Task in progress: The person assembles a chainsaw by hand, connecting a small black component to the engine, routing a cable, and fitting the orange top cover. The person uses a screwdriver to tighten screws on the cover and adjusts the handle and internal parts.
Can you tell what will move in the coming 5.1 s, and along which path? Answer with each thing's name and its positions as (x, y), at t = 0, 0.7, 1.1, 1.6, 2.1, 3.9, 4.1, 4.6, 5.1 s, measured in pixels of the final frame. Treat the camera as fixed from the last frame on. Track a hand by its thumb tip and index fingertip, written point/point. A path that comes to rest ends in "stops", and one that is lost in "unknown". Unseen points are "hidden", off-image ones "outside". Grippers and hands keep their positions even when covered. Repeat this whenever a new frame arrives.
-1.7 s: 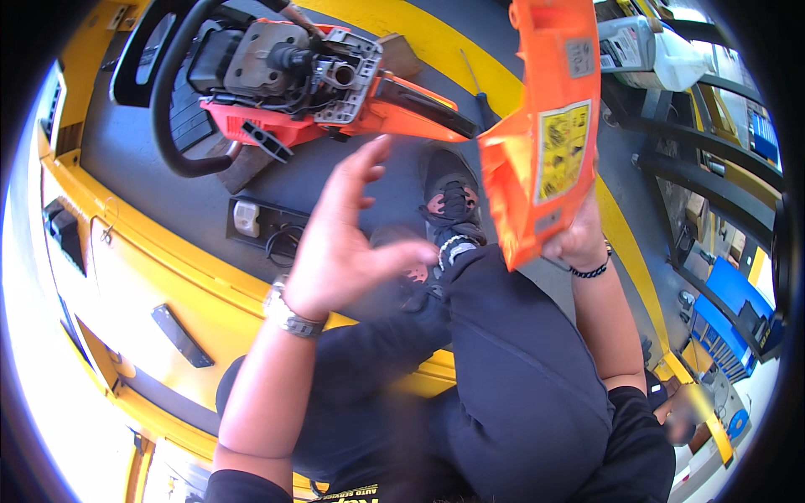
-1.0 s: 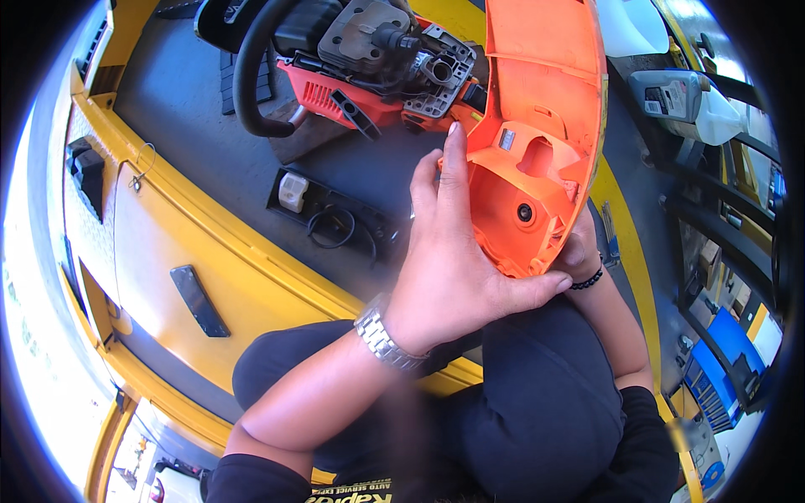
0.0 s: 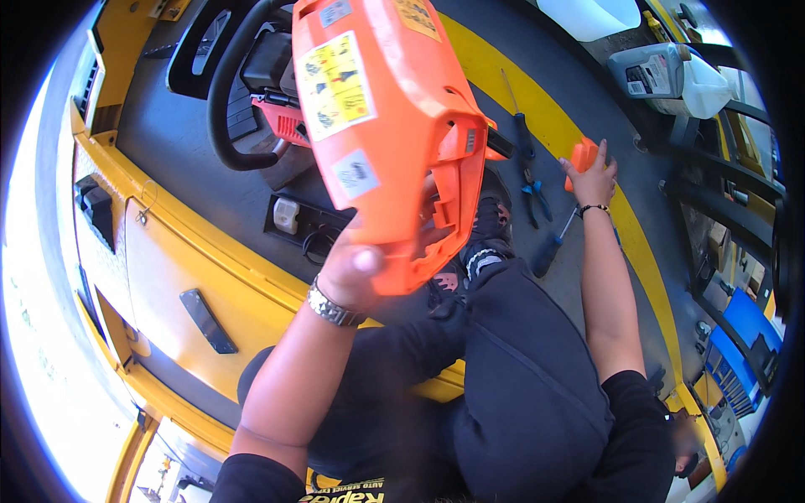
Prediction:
large orange chainsaw top cover: (390, 132) (501, 116) (429, 75) (347, 82) (331, 81) (337, 90) (327, 76) (330, 76) (369, 103)
left hand: (371, 263)/(428, 161) (517, 312)/(448, 147) (435, 186)/(397, 149) (374, 167)/(357, 155) (335, 159)/(290, 132) (280, 155)/(277, 126) (275, 151)/(279, 124) (283, 149)/(291, 123) (275, 147)/(293, 127)
right hand: (564, 157)/(606, 138) (536, 307)/(480, 191) (482, 172)/(523, 57) (430, 145)/(438, 25) (402, 143)/(402, 16) (401, 162)/(426, 22) (383, 141)/(394, 10) (389, 133)/(402, 11) (450, 186)/(508, 58)

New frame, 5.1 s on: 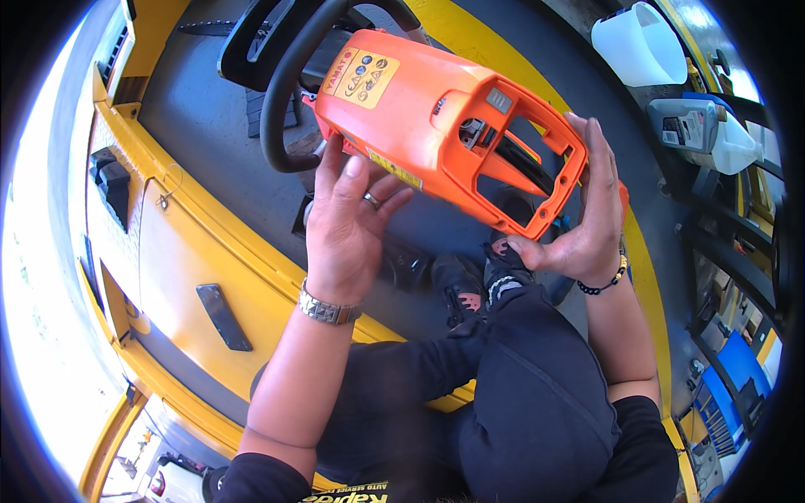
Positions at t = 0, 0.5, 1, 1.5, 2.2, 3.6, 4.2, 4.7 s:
large orange chainsaw top cover: (447, 132) (337, 163) (285, 145) (295, 144) (306, 140) (328, 129) (350, 128) (350, 125)
black spark plug cap with cable: (415, 87) (415, 87) hidden hidden (403, 83) (416, 136) (424, 125) (419, 122)
left hand: (342, 159)/(352, 135) (198, 206)/(255, 145) (176, 195)/(234, 148) (189, 187)/(242, 142) (201, 175)/(254, 138) (210, 175)/(267, 124) (289, 150)/(294, 125) (302, 154)/(302, 127)
right hand: (509, 226)/(589, 120) (530, 167)/(552, 106) (432, 101)/(443, 80) (443, 101)/(448, 85) (424, 105)/(449, 89) (453, 167)/(436, 134) (453, 153)/(471, 114) (448, 146)/(453, 119)

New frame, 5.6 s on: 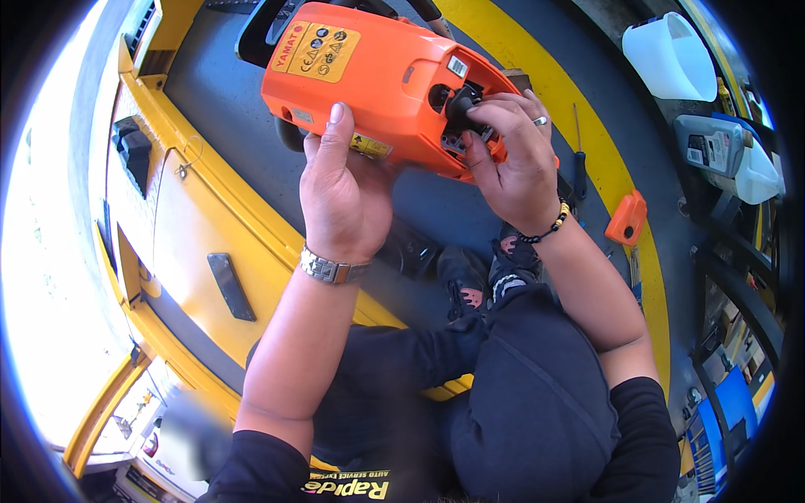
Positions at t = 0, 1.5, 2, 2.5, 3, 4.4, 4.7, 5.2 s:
large orange chainsaw top cover: (392, 94) (405, 96) (403, 97) (413, 95) (432, 86) (433, 98) stops
black spark plug cap with cable: (465, 108) (497, 123) (499, 138) (493, 147) (512, 135) (488, 138) (480, 141) (479, 135)
left hand: (334, 105)/(347, 82) (435, 133)/(334, 94) (459, 146)/(337, 108) (482, 169)/(353, 125) (482, 159)/(372, 116) (478, 203)/(474, 130) (473, 186)/(455, 114) (478, 195)/(462, 119)
right hand: (471, 137)/(471, 109) (495, 142)/(501, 115) (502, 158)/(505, 134) (496, 164)/(500, 146) (513, 153)/(517, 137) (495, 154)/(495, 138) (494, 159)/(496, 145) (492, 152)/(493, 139)

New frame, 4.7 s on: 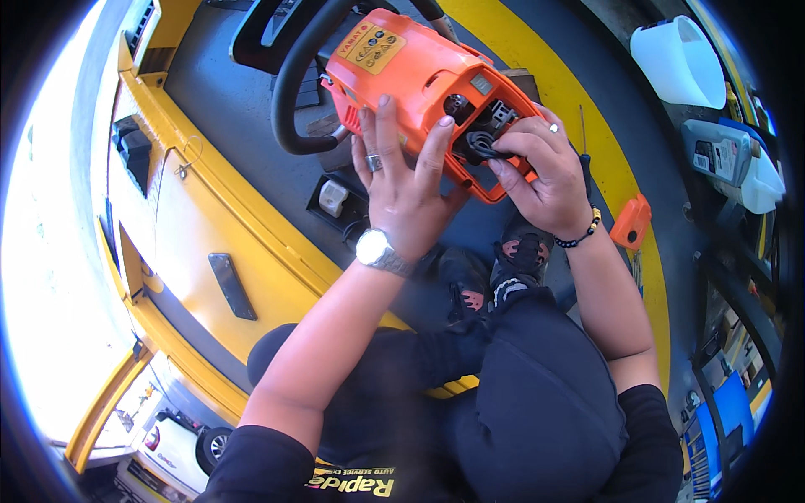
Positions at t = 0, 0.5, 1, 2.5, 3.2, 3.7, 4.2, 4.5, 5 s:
large orange chainsaw top cover: (425, 98) (429, 99) (436, 96) (416, 85) stops
black spark plug cap with cable: (482, 145) (479, 140) (483, 139) (481, 104) (463, 139) (466, 120) (480, 112) (477, 112) (473, 112)
left hand: (474, 189)/(456, 117) (480, 199)/(464, 123) (461, 188)/(463, 142) (439, 162)/(420, 101) (397, 164)/(405, 131) (392, 164)/(393, 124) (396, 159)/(403, 128) (397, 155)/(399, 122) (409, 155)/(411, 127)
right hand: (496, 164)/(499, 149) (494, 157)/(495, 144) (495, 149)/(496, 136) (483, 135)/(502, 93) (458, 168)/(464, 132) (465, 139)/(479, 116) (466, 140)/(467, 112) (464, 121)/(467, 109) (482, 123)/(496, 93)

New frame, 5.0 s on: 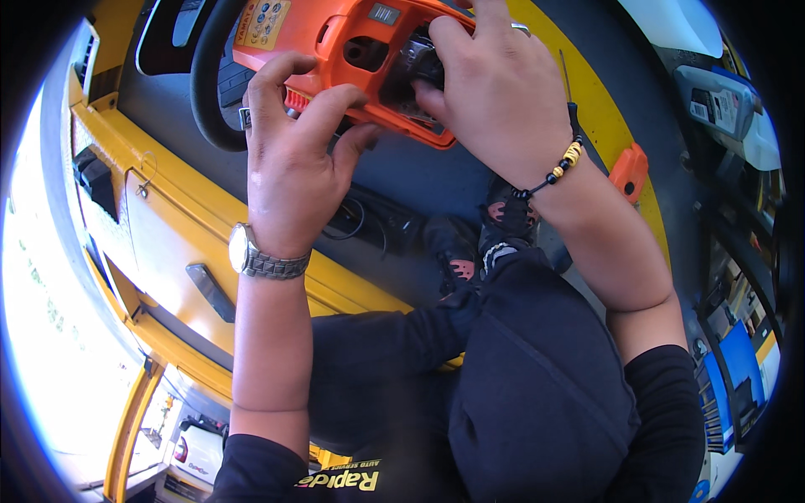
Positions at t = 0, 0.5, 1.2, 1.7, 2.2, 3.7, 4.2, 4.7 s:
large orange chainsaw top cover: (352, 53) (360, 55) (366, 53) (374, 47) (362, 52) (382, 74) (372, 59) (376, 66)
left hand: (362, 129)/(356, 98) (375, 125)/(369, 87) (375, 99)/(318, 40) (333, 98)/(292, 48) (348, 99)/(302, 49) (340, 75)/(263, 37) (335, 71)/(268, 44) (350, 86)/(271, 54)
right hand: (442, 79)/(454, 42) (441, 89)/(463, 31) (456, 131)/(502, 15) (457, 133)/(511, 13) (444, 133)/(489, 12) (430, 108)/outside (426, 118)/outside (421, 124)/outside

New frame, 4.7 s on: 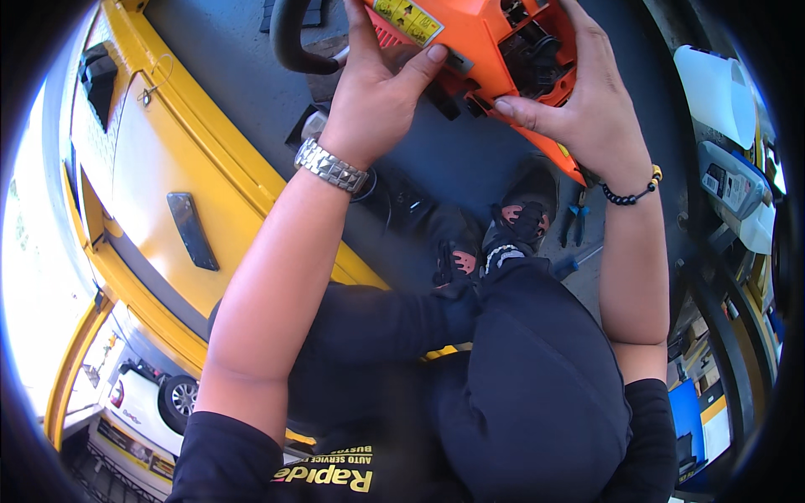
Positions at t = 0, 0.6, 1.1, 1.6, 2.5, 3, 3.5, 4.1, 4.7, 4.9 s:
large orange chainsaw top cover: (475, 38) (448, 16) (460, 18) (481, 28) (495, 45) (462, 14) (449, 4) (441, 5) (446, 12) (449, 11)
left hand: (438, 46)/outside (475, 47)/outside (477, 86)/(412, 46) (457, 94)/(459, 73) (459, 92)/(454, 72) (370, 38)/(380, 36) (438, 57)/(371, 15) (464, 42)/(388, 23) (469, 22)/outside outside
right hand: (500, 107)/outside (493, 99)/outside (498, 87)/outside (499, 96)/outside (503, 95)/outside (473, 105)/outside (475, 115)/outside (475, 112)/outside (491, 115)/(558, 8) (490, 119)/(560, 7)

